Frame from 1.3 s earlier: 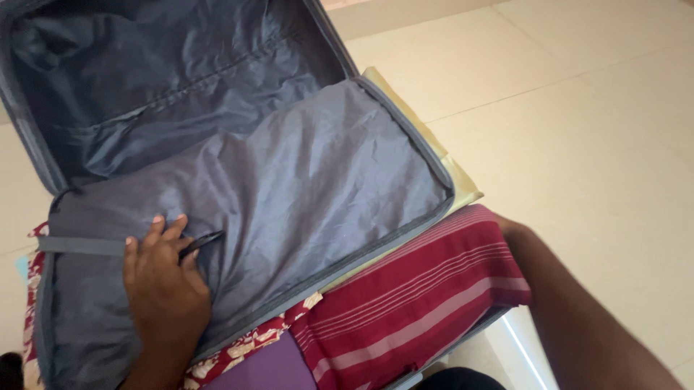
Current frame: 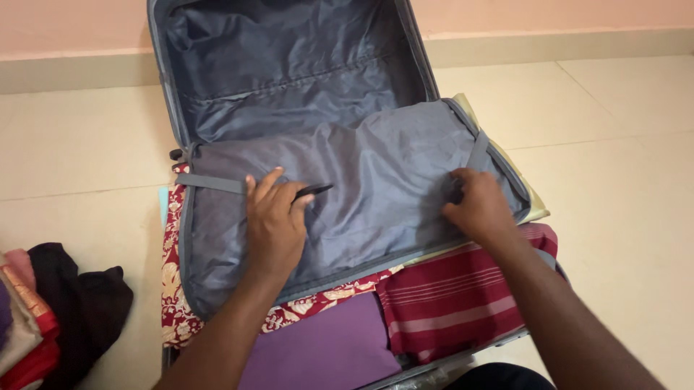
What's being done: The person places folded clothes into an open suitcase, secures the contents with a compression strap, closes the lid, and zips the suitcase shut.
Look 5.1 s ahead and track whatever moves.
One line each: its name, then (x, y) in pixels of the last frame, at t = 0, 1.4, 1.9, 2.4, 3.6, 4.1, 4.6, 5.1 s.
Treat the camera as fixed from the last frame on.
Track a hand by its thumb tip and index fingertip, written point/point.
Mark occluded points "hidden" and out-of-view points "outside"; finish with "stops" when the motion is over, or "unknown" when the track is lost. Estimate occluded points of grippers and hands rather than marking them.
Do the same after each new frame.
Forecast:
grey compression strap with black buckle: (306, 192) (324, 213) (324, 221) (329, 224) (332, 225) (333, 225) (319, 228) (339, 236)
grey compression strap with black buckle: (457, 188) (390, 201) (365, 213) (365, 213) (356, 224) (365, 219) (367, 229) (373, 229)
left hand: (310, 193)/(304, 188) (343, 219)/(341, 204) (332, 219)/(339, 206) (331, 221)/(336, 213) (326, 221)/(332, 207) (329, 227)/(330, 214) (343, 234)/(329, 225) (349, 240)/(354, 218)
right hand: (449, 206)/(454, 174) (383, 207)/(377, 196) (364, 216)/(353, 210) (367, 211)/(364, 209) (352, 220)/(354, 219) (358, 219)/(357, 211) (371, 230)/(368, 224) (374, 234)/(367, 221)

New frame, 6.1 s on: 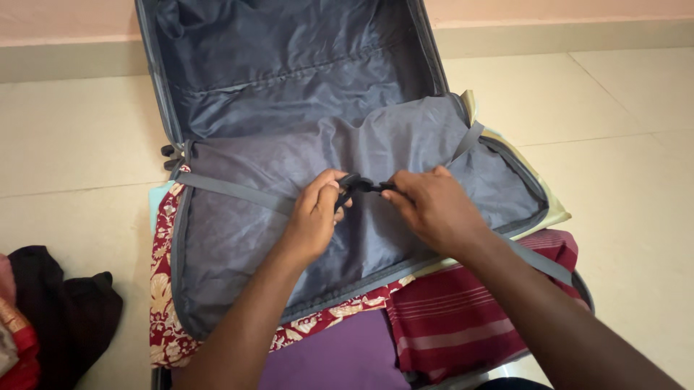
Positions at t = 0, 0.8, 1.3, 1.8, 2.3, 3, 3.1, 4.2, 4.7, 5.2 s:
grey compression strap with black buckle: (346, 186) (351, 196) (353, 200) (351, 207) (348, 194) (341, 205) (342, 197) (345, 203) (346, 191) (342, 190)
grey compression strap with black buckle: (386, 187) (375, 198) (386, 201) (382, 205) (383, 201) (365, 195) (368, 190) (372, 201) (371, 192) (366, 189)
left hand: (334, 182)/(352, 182) (351, 195)/(364, 185) (356, 208)/(376, 181) (365, 225)/(367, 194) (358, 205)/(357, 182) (348, 187)/(361, 191) (355, 199)/(363, 194) (357, 207)/(359, 200) (350, 190)/(354, 183) (341, 187)/(346, 173)
right hand: (385, 198)/(401, 200) (373, 199)/(381, 208) (386, 192)/(388, 212) (375, 208)/(372, 218) (379, 204)/(373, 218) (363, 198)/(371, 199) (362, 196)/(376, 197) (367, 201)/(363, 203) (366, 192)/(364, 190) (358, 194)/(361, 200)

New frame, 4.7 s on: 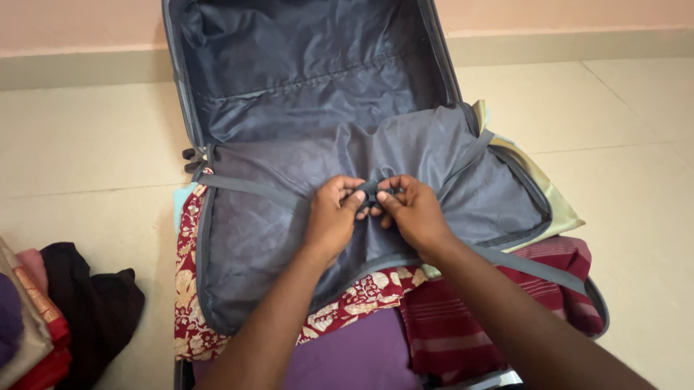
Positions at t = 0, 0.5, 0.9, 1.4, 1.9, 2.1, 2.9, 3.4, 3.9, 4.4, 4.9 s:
grey compression strap with black buckle: (359, 194) (356, 192) (362, 194) (365, 206) (372, 221) (375, 222) (352, 219) stops
grey compression strap with black buckle: (384, 195) (379, 192) (382, 194) (387, 206) (395, 224) (400, 223) (380, 217) (381, 220) (380, 217) (385, 210) (385, 214)
left hand: (363, 193)/(367, 186) (354, 190)/(359, 176) (368, 200)/(369, 182) (371, 215)/(374, 198) (372, 233)/(377, 220) (374, 233)/(377, 211) (370, 231)/(359, 194) (370, 229)/(355, 198) (366, 231)/(350, 201) (372, 228)/(345, 198) (367, 233)/(352, 196)
right hand: (379, 195)/(377, 193) (372, 196)/(374, 202) (380, 201)/(388, 205) (392, 216)/(394, 209) (383, 237)/(382, 213) (386, 236)/(385, 212) (384, 219)/(393, 220) (378, 210)/(383, 209) (382, 212)/(381, 203) (380, 214)/(380, 204) (375, 223)/(375, 201)

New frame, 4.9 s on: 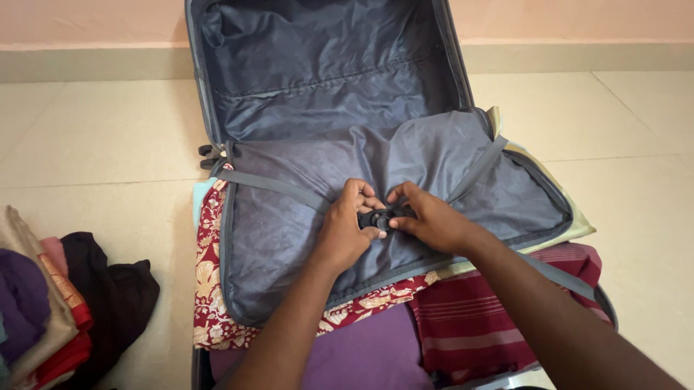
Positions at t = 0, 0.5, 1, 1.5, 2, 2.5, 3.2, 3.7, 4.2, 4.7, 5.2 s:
grey compression strap with black buckle: (367, 219) (364, 214) (364, 208) (367, 205) (363, 208) (363, 193) (360, 192) (376, 199) (387, 212) (377, 216) (377, 217)
grey compression strap with black buckle: (400, 214) (397, 213) (392, 202) (397, 205) (393, 207) (431, 167) (377, 185) (399, 197) (412, 211) (417, 214) (419, 216)
left hand: (383, 232)/(369, 195) (374, 216)/(360, 195) (367, 211)/(357, 187) (371, 208)/(352, 191) (371, 213)/(354, 193) (373, 195)/(374, 179) (363, 180)/(377, 174) (386, 214)/(385, 190) (385, 222)/(389, 202) (401, 232)/(388, 203) (395, 229)/(388, 204)
right hand: (390, 223)/(391, 202) (395, 222)/(389, 211) (386, 209)/(385, 198) (391, 214)/(384, 204) (386, 216)/(386, 202) (423, 176)/(424, 172) (376, 193)/(379, 186) (391, 205)/(397, 182) (400, 226)/(404, 205) (409, 234)/(408, 200) (413, 230)/(411, 201)

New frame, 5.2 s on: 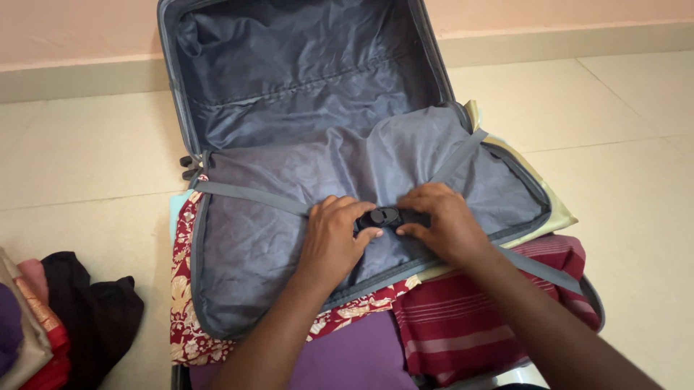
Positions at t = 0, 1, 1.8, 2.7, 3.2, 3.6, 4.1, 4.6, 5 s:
blue hard-shell suitcase lid: (305, 73) (305, 73) (305, 73) (305, 73) (305, 55) (305, 60) (283, 41) (283, 39) (299, 69)
left hand: (382, 232)/(373, 208) (379, 220)/(373, 213) (356, 216)/(341, 180) (291, 156)/(285, 158) (187, 125)/(163, 118) (185, 135)/(180, 122) (172, 160)/(156, 137) (180, 153)/(165, 133) (179, 119)/(172, 121)
right hand: (400, 232)/(397, 202) (395, 210)/(392, 207) (424, 191)/(418, 168) (394, 238)/(397, 195) (387, 226)/(392, 179) (392, 231)/(398, 184) (411, 236)/(404, 189) (373, 177)/(388, 136) (369, 167)/(380, 124)

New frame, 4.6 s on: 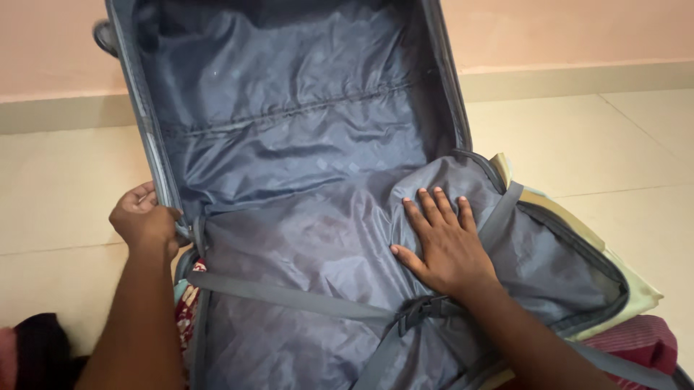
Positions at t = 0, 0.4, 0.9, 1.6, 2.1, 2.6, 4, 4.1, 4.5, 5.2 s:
blue hard-shell suitcase lid: (293, 89) (306, 114) (294, 110) (295, 108) (295, 100) (303, 101) (441, 288) (466, 305) (463, 329) outside
left hand: (174, 210)/(158, 187) (174, 167)/(166, 169) (168, 162)/(156, 175) (158, 192)/(149, 190) (165, 180)/(159, 193) (164, 173)/(160, 188) (95, 350)/(45, 325) (124, 360)/(72, 335) outside/(208, 385) outside
right hand: (396, 248)/(411, 198) (390, 233)/(402, 184) (391, 241)/(402, 191) (398, 266)/(410, 215) (427, 187)/(437, 181) (450, 109)/(466, 107) (692, 240)/(680, 224) (679, 283)/(666, 269) outside/(688, 347) outside

